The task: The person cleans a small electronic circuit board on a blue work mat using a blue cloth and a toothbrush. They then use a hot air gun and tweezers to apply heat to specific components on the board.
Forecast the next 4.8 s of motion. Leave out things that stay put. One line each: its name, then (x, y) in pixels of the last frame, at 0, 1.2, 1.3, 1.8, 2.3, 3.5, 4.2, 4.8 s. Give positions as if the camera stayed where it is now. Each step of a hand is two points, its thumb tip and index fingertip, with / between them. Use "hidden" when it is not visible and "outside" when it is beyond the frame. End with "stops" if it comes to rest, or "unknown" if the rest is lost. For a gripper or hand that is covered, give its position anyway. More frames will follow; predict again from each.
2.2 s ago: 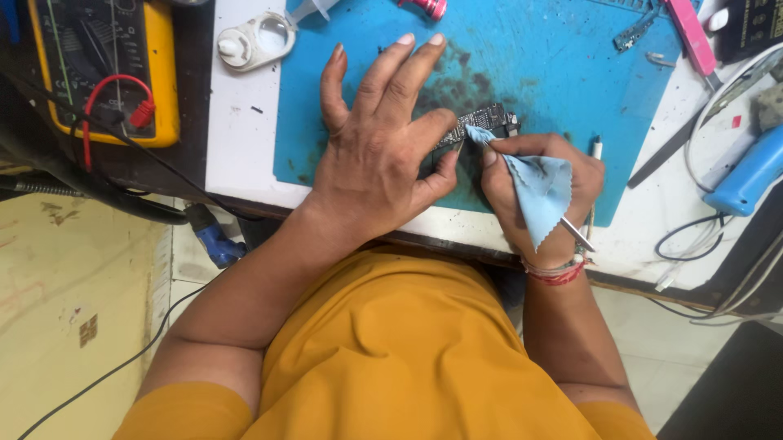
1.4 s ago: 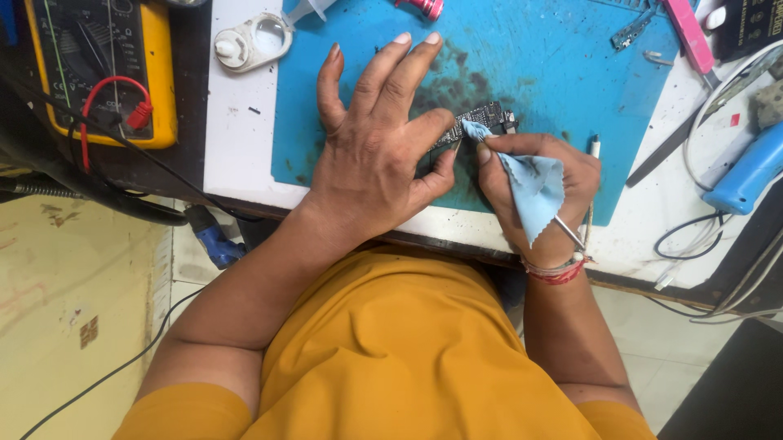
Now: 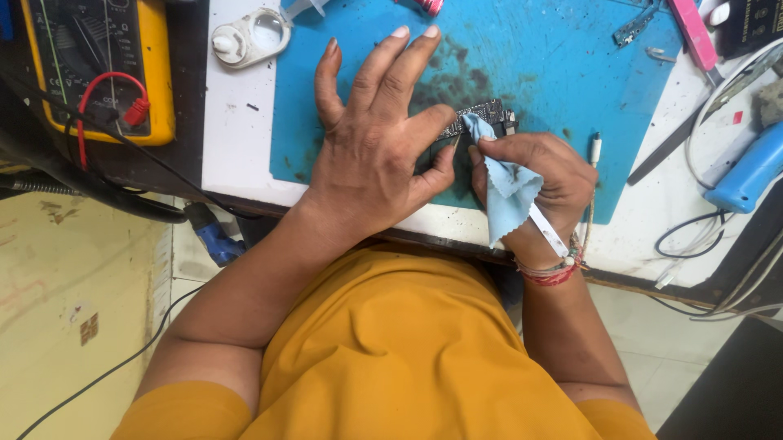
small circuit board: (469, 119) (471, 120) (472, 118) (465, 119) (453, 124) stops
light blue cloth: (508, 189) (553, 200) (570, 186) (578, 177) (560, 169) (534, 181) (538, 177) (524, 182)
metal tweezers: (541, 222) (592, 228) (573, 201) (622, 201) (606, 191) (578, 194) (584, 192) (564, 193)
left hand: (446, 150)/(437, 129) (455, 163)/(462, 156) (455, 166)/(461, 161) (465, 170)/(450, 105) (451, 158)/(449, 96) (466, 174)/(461, 96) stops
right hand: (475, 157)/(488, 145) (500, 171)/(499, 168) (522, 172)/(505, 166) (532, 144)/(542, 129) (516, 137)/(529, 132) (488, 144)/(505, 137) (493, 139)/(510, 135) (478, 148)/(494, 140)

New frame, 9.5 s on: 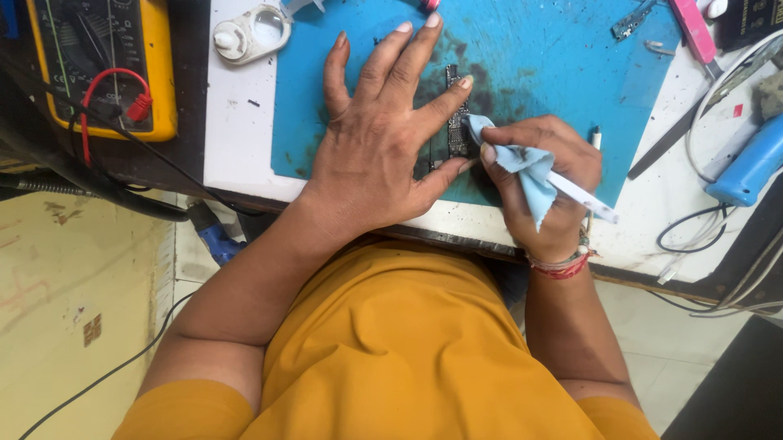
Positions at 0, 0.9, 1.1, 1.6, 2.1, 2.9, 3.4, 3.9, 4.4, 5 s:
light blue cloth: (530, 172) (520, 178) (530, 176) (523, 185) (526, 177) (534, 175) (539, 172) (574, 163) (542, 168) (537, 167)
metal tweezers: (566, 187) (558, 191) (568, 190) (563, 197) (567, 190) (573, 191) (579, 198) (612, 195) (582, 186) (575, 185)
left hand: (464, 164)/(464, 90) (464, 166)/(464, 90) (464, 166)/(464, 90) (464, 167)/(466, 89) (462, 166)/(464, 87) (464, 166)/(462, 89) (465, 165)/(463, 87) (471, 172)/(458, 75) (461, 161)/(454, 84) (466, 164)/(458, 82)
right hand: (484, 145)/(490, 134) (475, 152)/(481, 140) (478, 150)/(486, 142) (481, 157)/(485, 149) (476, 153)/(482, 147) (489, 153)/(494, 149) (501, 150)/(502, 150) (531, 133)/(545, 131) (495, 141)/(508, 133) (491, 137)/(504, 129)

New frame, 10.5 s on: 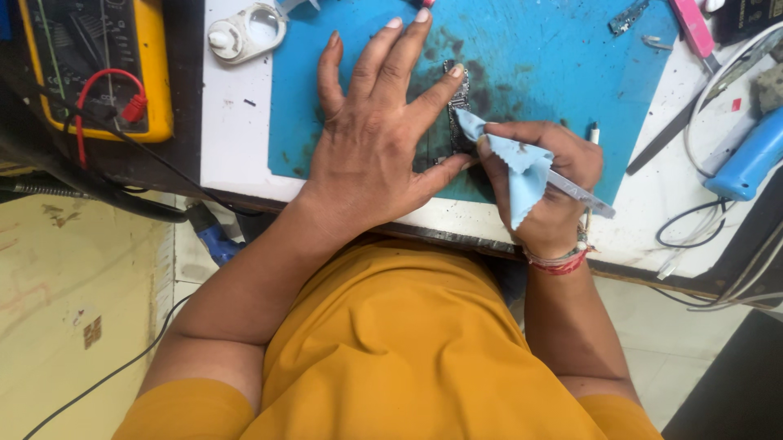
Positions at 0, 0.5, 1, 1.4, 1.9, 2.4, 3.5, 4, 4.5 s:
light blue cloth: (522, 170) (524, 171) (535, 165) (532, 165) (544, 182) (722, 128) (666, 70) stops
metal tweezers: (566, 186) (570, 185) (580, 183) (575, 185) (592, 202) hidden (644, 34) stops
white toothbrush: (743, 62) (743, 62) (743, 62) (743, 62) (743, 62) hidden (739, 43) (756, 139) (535, 129)
left hand: (465, 166)/(456, 78) (466, 166)/(457, 79) (467, 168)/(456, 80) (468, 167)/(456, 81) (467, 175)/(462, 87) (470, 159)/(463, 138) (462, 162)/(468, 77) (470, 158)/(461, 75) (470, 154)/(461, 74)
right hand: (482, 140)/(494, 134) (484, 142)/(498, 134) (490, 134)/(501, 130) (489, 135)/(501, 128) (490, 153)/(502, 152) (676, 98)/(629, 123) (723, 80)/(751, 54) (775, 189)/(750, 195) (554, 139)/(550, 122)

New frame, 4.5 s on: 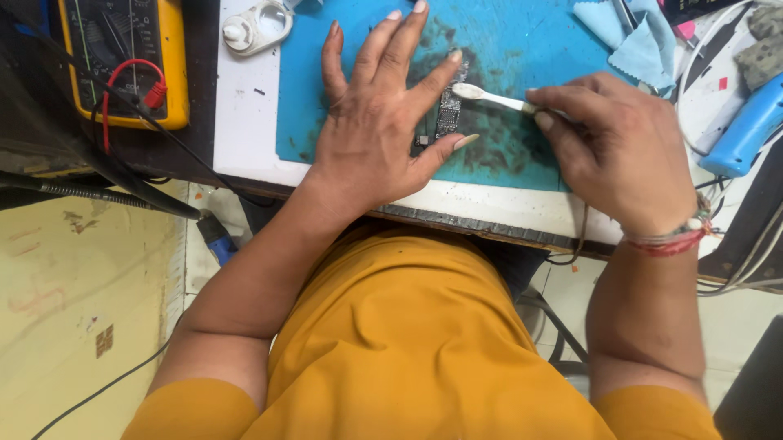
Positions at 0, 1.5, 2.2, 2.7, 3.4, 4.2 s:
small circuit board: (450, 105) (452, 88) (448, 96) (445, 86) (446, 96) (446, 99)
white toothbrush: (520, 105) (489, 91) (517, 62) (567, 35) (523, 77) (526, 84)
left hand: (463, 139)/(451, 60) (437, 145)/(465, 66) (438, 144)/(466, 63) (451, 128)/(452, 69) (441, 116)/(442, 93) (444, 121)/(441, 99)
right hand: (545, 120)/(541, 103) (514, 89)/(535, 72) (516, 81)/(539, 65) (592, 45)/(607, 39) (537, 80)/(562, 65) (526, 96)/(552, 80)

